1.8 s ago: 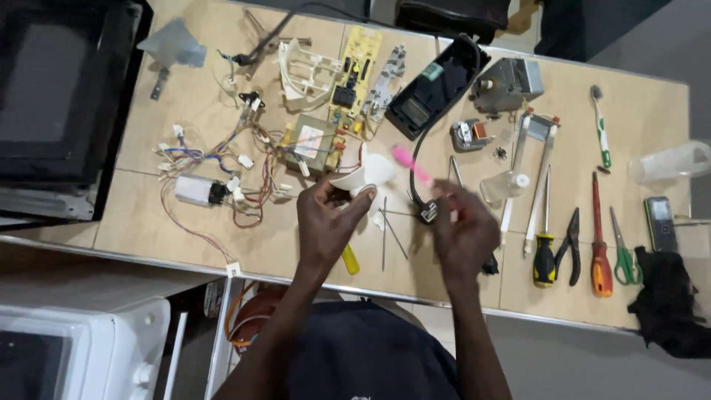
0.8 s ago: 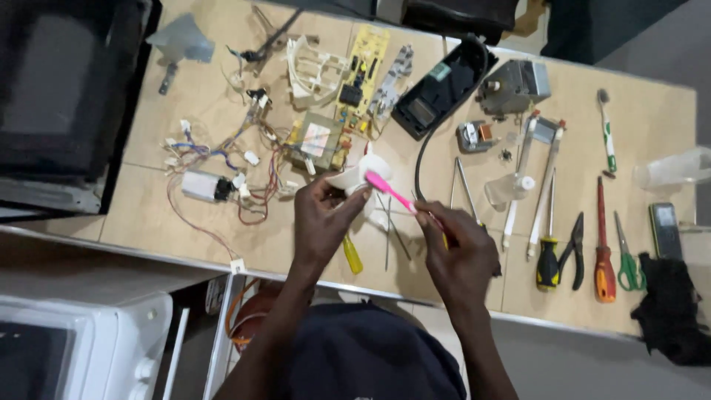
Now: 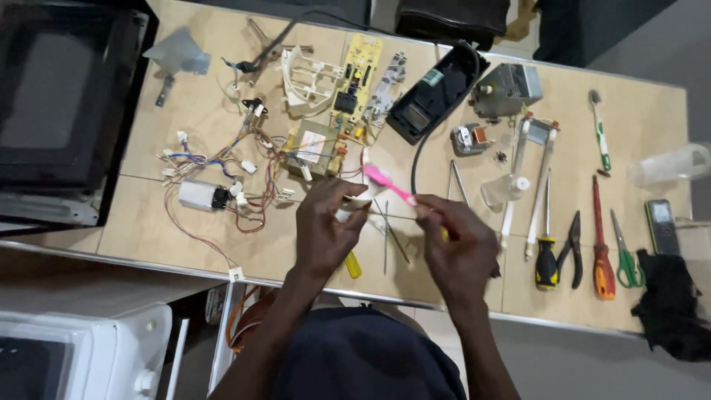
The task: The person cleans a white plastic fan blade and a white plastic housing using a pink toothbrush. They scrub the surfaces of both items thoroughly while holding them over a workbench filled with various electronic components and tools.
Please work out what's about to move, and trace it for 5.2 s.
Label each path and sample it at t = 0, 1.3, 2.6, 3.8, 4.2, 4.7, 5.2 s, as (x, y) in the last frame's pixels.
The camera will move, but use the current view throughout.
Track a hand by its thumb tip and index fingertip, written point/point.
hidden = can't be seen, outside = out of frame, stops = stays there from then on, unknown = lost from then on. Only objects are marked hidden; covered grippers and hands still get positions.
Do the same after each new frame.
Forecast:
white plastic fan blade: (362, 189) (355, 188) (351, 184) (361, 174) (359, 172) (364, 179) (367, 181)
pink toothbrush: (404, 196) (398, 200) (400, 185) (402, 192) (434, 178) (418, 182) (408, 187)
left hand: (364, 206)/(365, 193) (362, 190)/(355, 189) (369, 192)/(356, 191) (375, 176)/(366, 175) (370, 179)/(360, 184) (374, 189)/(366, 182) (381, 199)/(366, 204)
right hand: (418, 208)/(417, 198) (408, 213)/(410, 203) (410, 197)/(412, 190) (409, 200)/(413, 195) (443, 191)/(446, 185) (434, 197)/(430, 188) (421, 194)/(419, 184)

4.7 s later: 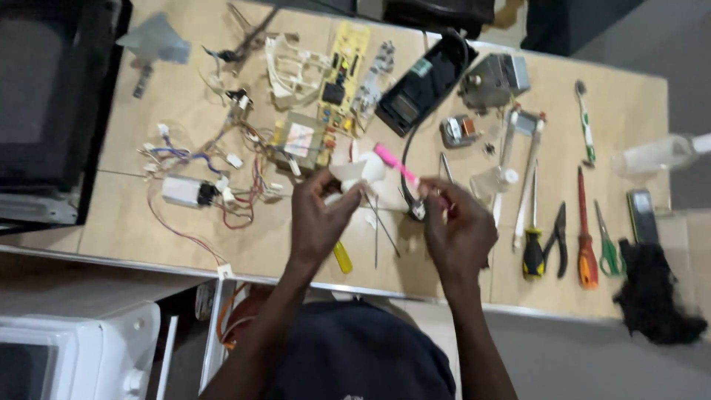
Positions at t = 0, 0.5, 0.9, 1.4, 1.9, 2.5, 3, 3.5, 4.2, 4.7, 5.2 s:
pink toothbrush: (411, 178) (400, 184) (399, 185) (434, 160) (431, 171) (392, 187) (397, 180) (437, 164) (399, 185) (420, 174) (395, 173)
left hand: (366, 186)/(358, 179) (374, 195)/(359, 201) (369, 194)/(354, 202) (371, 196)/(359, 198) (366, 195)/(359, 206) (370, 196)/(357, 194) (363, 193)/(353, 192) (363, 192)/(357, 194) (362, 194)/(362, 191) (359, 192)/(351, 191) (367, 194)/(360, 187)
right hand: (426, 193)/(423, 184) (413, 191)/(411, 180) (419, 196)/(411, 184) (450, 170)/(447, 162) (449, 184)/(441, 175) (405, 193)/(403, 185) (417, 188)/(408, 180) (457, 169)/(450, 162) (416, 184)/(408, 180) (441, 175)/(433, 171) (413, 169)/(405, 167)

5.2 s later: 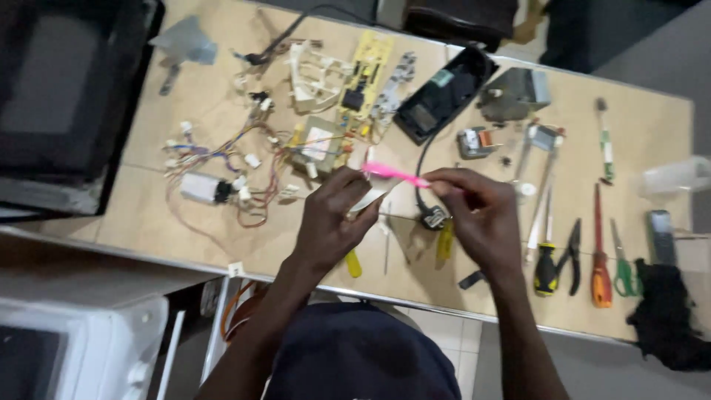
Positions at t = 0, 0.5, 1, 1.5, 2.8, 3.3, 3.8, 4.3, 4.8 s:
white plastic fan blade: (372, 191) (372, 191) (360, 191) (370, 209) (371, 197) (367, 190) (369, 187) (364, 180) (363, 174)
pink toothbrush: (413, 180) (429, 186) (454, 191) (411, 203) (402, 200) (461, 177) (408, 211) (410, 206) (410, 195)
left hand: (384, 200)/(377, 193) (379, 206)/(375, 201) (362, 199)/(357, 206) (375, 203)/(369, 215) (376, 212)/(374, 205) (366, 209)/(361, 193) (363, 185)/(373, 185) (344, 177)/(357, 181) (350, 173)/(354, 181)
right hand: (432, 177)/(423, 175) (449, 186)/(442, 179) (475, 196)/(468, 188) (426, 207)/(427, 199) (417, 209)/(417, 200) (477, 198)/(473, 187) (419, 222)/(416, 210) (424, 218)/(419, 206) (435, 206)/(422, 207)

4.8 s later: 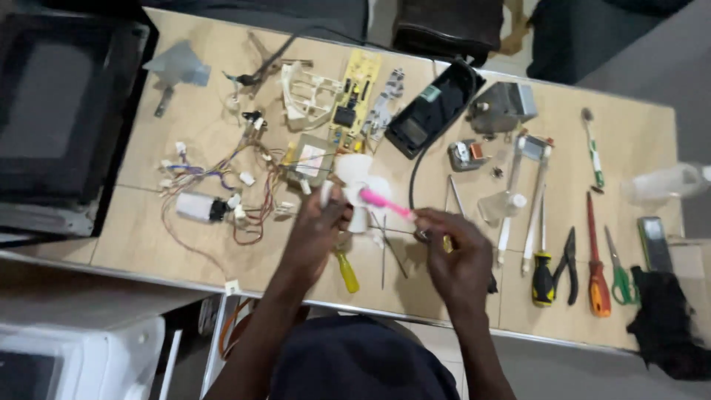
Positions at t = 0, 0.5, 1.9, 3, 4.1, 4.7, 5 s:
white plastic fan blade: (355, 191) (349, 194) (346, 189) (344, 208) (345, 207) (352, 203) (354, 204)
pink toothbrush: (402, 211) (395, 205) (407, 191) (416, 202) (374, 210) (414, 195) (435, 187)
left hand: (343, 190)/(347, 198) (335, 191)/(348, 196) (323, 182)/(336, 195) (358, 220)/(361, 214) (347, 226)/(350, 198) (354, 214)/(358, 191) (358, 211)/(364, 195)
right hand: (427, 221)/(414, 222) (414, 210)/(412, 202) (430, 204)/(419, 209) (440, 221)/(427, 214) (390, 216)/(385, 211) (427, 206)/(422, 202) (450, 202)/(445, 196)

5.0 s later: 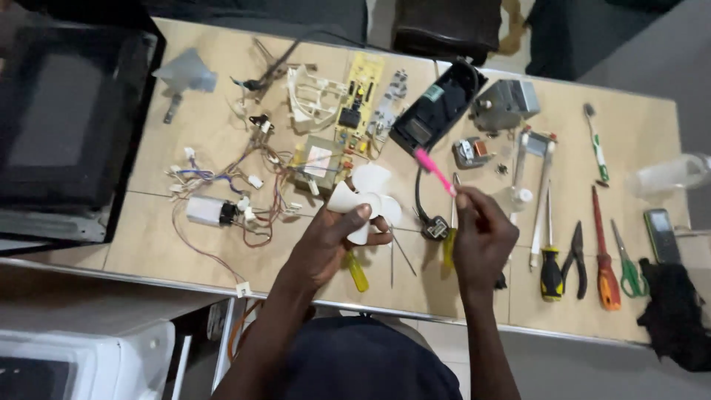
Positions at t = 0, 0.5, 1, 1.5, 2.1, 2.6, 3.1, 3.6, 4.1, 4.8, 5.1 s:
white plastic fan blade: (367, 202) (363, 199) (373, 192) (369, 187) (379, 201) (373, 199) (374, 200) (378, 201) (379, 200) (364, 195) (362, 197)
pink toothbrush: (446, 183) (452, 168) (418, 182) (433, 176) (444, 183) (470, 185) (441, 169) (420, 178) (423, 163) (423, 207) (407, 208)
left hand: (371, 209)/(375, 193) (370, 213)/(370, 188) (378, 217)/(375, 173) (376, 208)/(371, 167) (381, 215)/(381, 193) (374, 215)/(371, 191) (375, 214)/(374, 194) (356, 214)/(394, 181) (373, 201)/(368, 191) (375, 201)/(368, 183) (365, 206)/(367, 183)
right hand: (461, 197)/(455, 192) (469, 182)/(461, 177) (441, 188)/(433, 193) (459, 193)/(448, 183) (460, 201)/(454, 186) (480, 196)/(478, 186) (457, 177)/(453, 175) (402, 190)/(401, 208) (420, 182)/(414, 179) (429, 217)/(435, 204) (417, 220)/(420, 207)

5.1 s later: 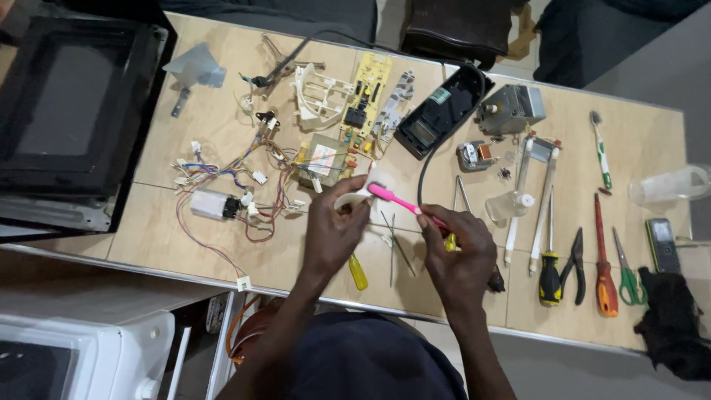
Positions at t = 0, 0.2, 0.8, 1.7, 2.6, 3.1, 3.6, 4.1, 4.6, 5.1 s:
white plastic fan blade: (364, 194) (366, 195) (366, 196) (378, 198) (365, 194) (357, 195) (369, 199) (333, 199) (321, 207) (325, 202)
pink toothbrush: (409, 207) (411, 205) (409, 211) (414, 185) (437, 192) (440, 203) (428, 185) (458, 187) (446, 204) (421, 206)
left hand: (367, 203)/(370, 181) (372, 205)/(373, 181) (371, 202)/(370, 183) (374, 204)/(372, 190) (371, 202)/(366, 185) (366, 192)/(364, 188) (373, 202)/(363, 187) (337, 202)/(326, 189) (325, 208)/(318, 194) (332, 202)/(323, 190)
right hand: (418, 219)/(422, 207) (420, 217)/(424, 207) (423, 219)/(424, 209) (430, 197)/(427, 190) (449, 210)/(450, 201) (449, 217)/(454, 208) (436, 202)/(436, 189) (472, 217)/(465, 198) (455, 235)/(454, 215) (427, 235)/(425, 210)

